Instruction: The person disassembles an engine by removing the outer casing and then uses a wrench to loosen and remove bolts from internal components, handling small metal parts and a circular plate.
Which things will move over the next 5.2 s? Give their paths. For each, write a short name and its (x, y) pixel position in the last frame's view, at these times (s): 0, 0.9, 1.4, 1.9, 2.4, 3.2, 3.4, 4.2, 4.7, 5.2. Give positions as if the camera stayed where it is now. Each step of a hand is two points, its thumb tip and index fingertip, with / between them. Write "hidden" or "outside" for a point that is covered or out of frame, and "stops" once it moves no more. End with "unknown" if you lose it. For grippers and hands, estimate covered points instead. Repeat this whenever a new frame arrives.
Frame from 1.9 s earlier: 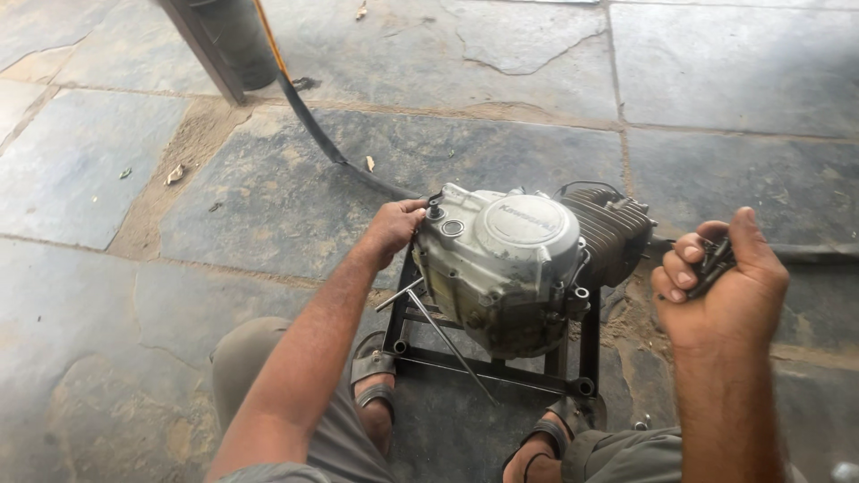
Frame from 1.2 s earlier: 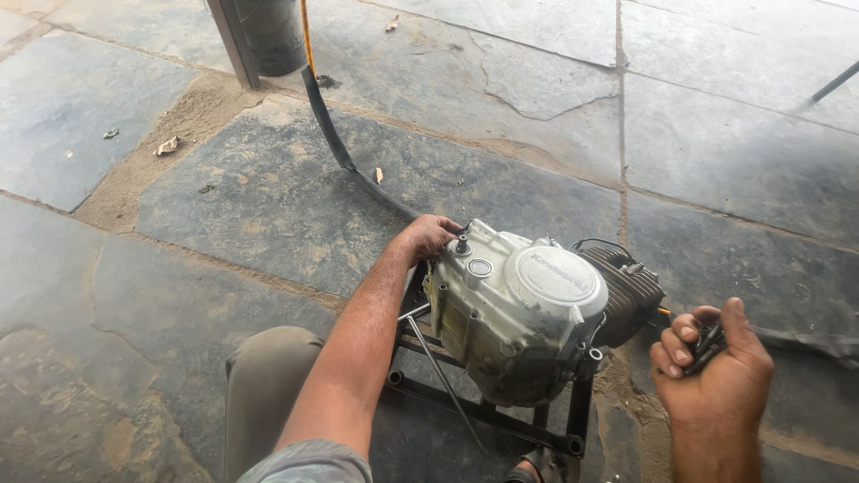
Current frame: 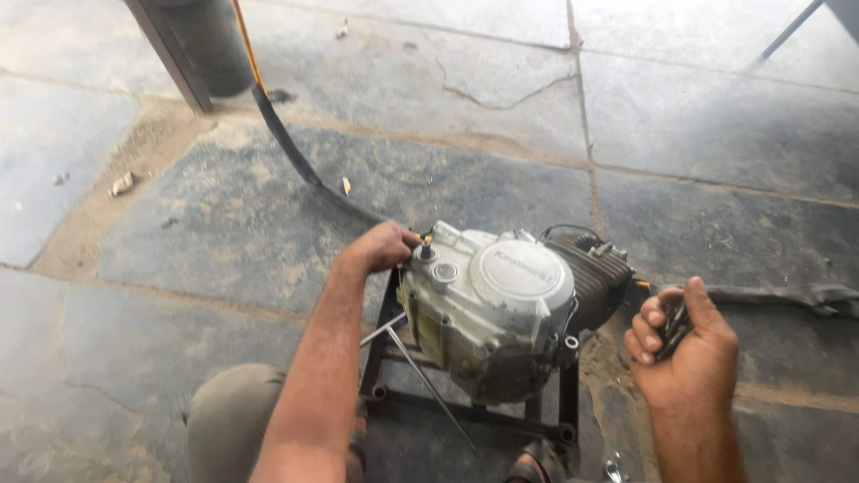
bunch of dark metal bolts: (674, 326) (660, 332) (654, 326) (664, 334) (682, 338) (662, 323) (613, 330) (573, 334) stops
left hand: (405, 259)/(427, 247) (416, 267)/(411, 264) (428, 287)/(419, 279) (418, 307)/(417, 318) (484, 324)/(479, 320) (431, 204)/(422, 207) (445, 214)/(441, 222) (452, 200)/(452, 226) (450, 195)/(445, 217) (448, 193)/(446, 218)
right hand: (702, 281)/(671, 298) (689, 294)/(659, 301) (677, 295)/(646, 299) (684, 293)/(658, 311) (708, 289)/(680, 303) (633, 298)/(626, 311) (572, 323)/(574, 320) (546, 321)/(563, 329) (552, 318)/(564, 322) (554, 315)/(565, 318)

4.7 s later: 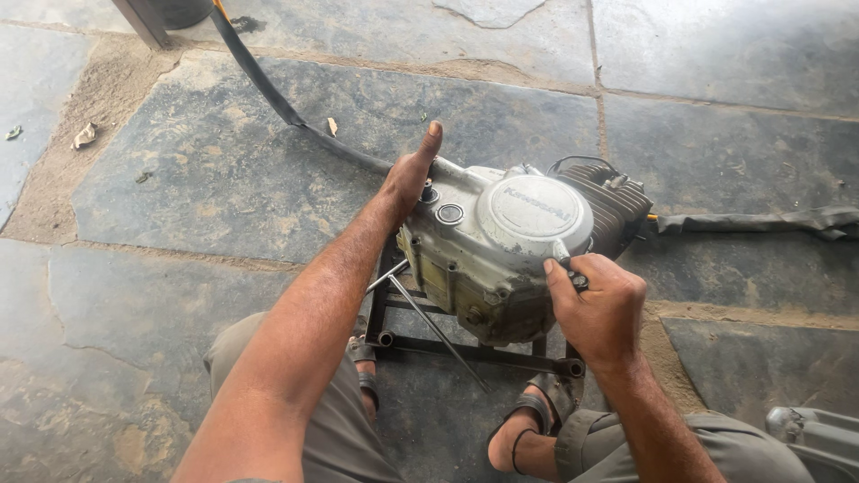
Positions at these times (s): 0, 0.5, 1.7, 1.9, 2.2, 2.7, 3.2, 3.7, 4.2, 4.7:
silver Kawasaki engine cover: (502, 229) (503, 226) (507, 217) (508, 213) (512, 205) (541, 191) (580, 228) (586, 182) (585, 171) (591, 172)
bunch of dark metal bolts: (576, 279) (579, 279) (582, 275) (583, 277) (594, 277) (668, 275) (804, 264) (813, 144) (791, 128) (796, 137)
left hand: (433, 129)/(431, 157) (431, 127)/(432, 157) (438, 114)/(441, 146) (433, 105)/(440, 138) (431, 89)/(437, 122) (448, 51)/(459, 83) (508, 143)/(489, 155) (499, 83)/(471, 142) (509, 129)/(464, 99) (495, 162)/(425, 121)
right hand: (552, 262)/(565, 265) (555, 259)/(567, 261) (559, 251)/(572, 257) (561, 253)/(571, 262) (570, 251)/(579, 259) (641, 234)/(641, 243) (737, 227)/(739, 234) (739, 136)/(745, 161) (727, 128)/(736, 146) (735, 133)/(744, 153)

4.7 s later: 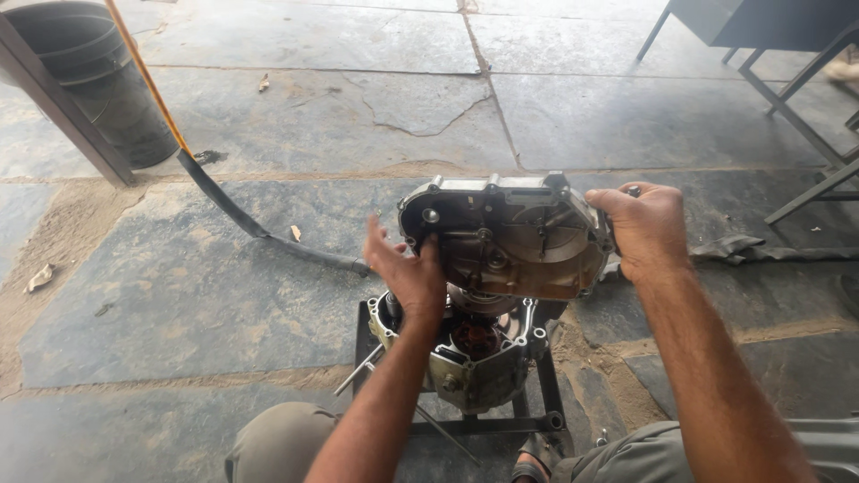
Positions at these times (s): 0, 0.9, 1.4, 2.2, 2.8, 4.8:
silver Kawasaki engine cover: (507, 237) (509, 245) (508, 274) (570, 250) (548, 259) (592, 358)
bunch of dark metal bolts: (632, 192) (700, 217) (751, 235) hidden hidden hidden
left hand: (432, 242)/(368, 218) (465, 262)/(473, 218) (426, 287)/(452, 283) (573, 250)/(593, 251) (485, 254)/(515, 245) (328, 311)/(327, 304)
right hand: (595, 194)/(604, 207) (627, 214)/(622, 221) (702, 199)/(692, 219) (498, 295)/(499, 285) (576, 340)/(582, 341) (560, 382)/(566, 379)

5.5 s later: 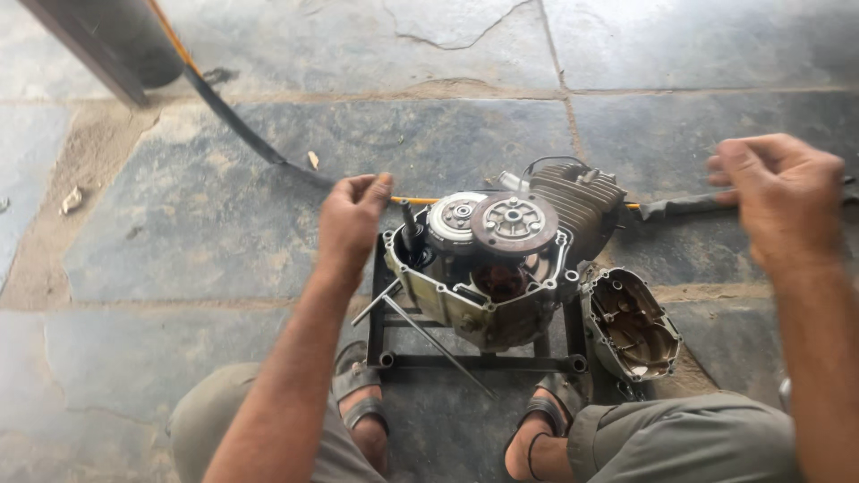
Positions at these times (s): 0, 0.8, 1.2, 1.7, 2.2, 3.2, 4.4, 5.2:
long chrome ring wrench: (736, 423) (736, 423) (736, 423) (736, 423) (736, 423) (710, 415) (681, 251) (574, 225)
left hand: (386, 178)/(378, 180) (398, 252)/(360, 239) (417, 252)/(380, 228) (418, 287)/(397, 293) (427, 279)/(403, 254) (434, 275)/(414, 242) (504, 277)/(481, 190) (530, 268)/(501, 186)
right hand: (714, 152)/(713, 157) (554, 236)/(591, 231) (721, 194)/(736, 180) outside (636, 431)/(672, 420) (608, 426)/(612, 425) (620, 226)/(605, 200) (541, 218)/(537, 207)

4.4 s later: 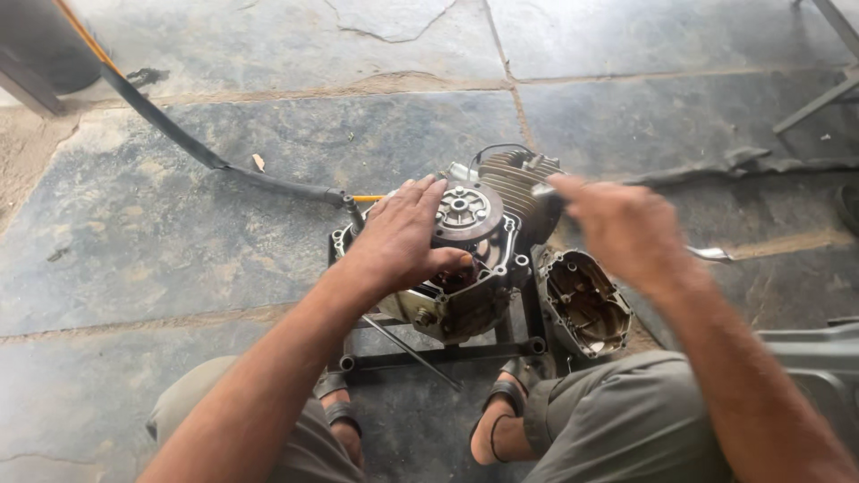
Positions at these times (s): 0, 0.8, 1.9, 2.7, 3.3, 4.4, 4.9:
long chrome ring wrench: (631, 223) (530, 204) (719, 171) (578, 196) (536, 227) (615, 181) (579, 216)
left hand: (466, 263)/(438, 177) (491, 252)/(457, 173) (457, 225)/(472, 192) (470, 248)/(450, 189) (479, 253)/(449, 194) (473, 227)/(462, 218) (474, 230)/(473, 223)
right hand: (574, 205)/(559, 180) (499, 202)/(494, 191) (510, 214)/(515, 217) (533, 224)/(504, 194) (518, 254)/(502, 204) (523, 225)/(508, 205) (513, 251)/(500, 214)

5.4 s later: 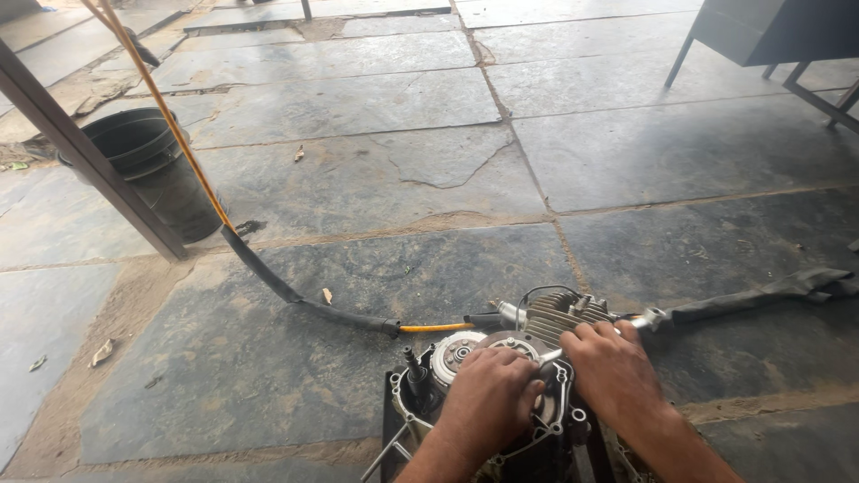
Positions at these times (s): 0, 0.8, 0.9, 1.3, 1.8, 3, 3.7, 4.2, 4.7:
long chrome ring wrench: (595, 339) (633, 400) (628, 367) (596, 310) (629, 360) (627, 407) (611, 343) (605, 322) (616, 410)
left hand: (542, 385)/(534, 376) (543, 406)/(535, 366) (542, 405)/(534, 369) (541, 399)/(533, 355) (542, 407)/(529, 368) (529, 401)/(527, 357) (527, 400)/(523, 363) (531, 393)/(520, 351) (530, 395)/(523, 355)
right hand: (582, 361)/(570, 349) (594, 397)/(570, 355) (595, 381)/(575, 352) (577, 333)/(567, 328) (590, 378)/(581, 362) (596, 411)/(578, 373) (593, 358)/(593, 353) (585, 317)/(583, 330) (587, 418)/(578, 379)

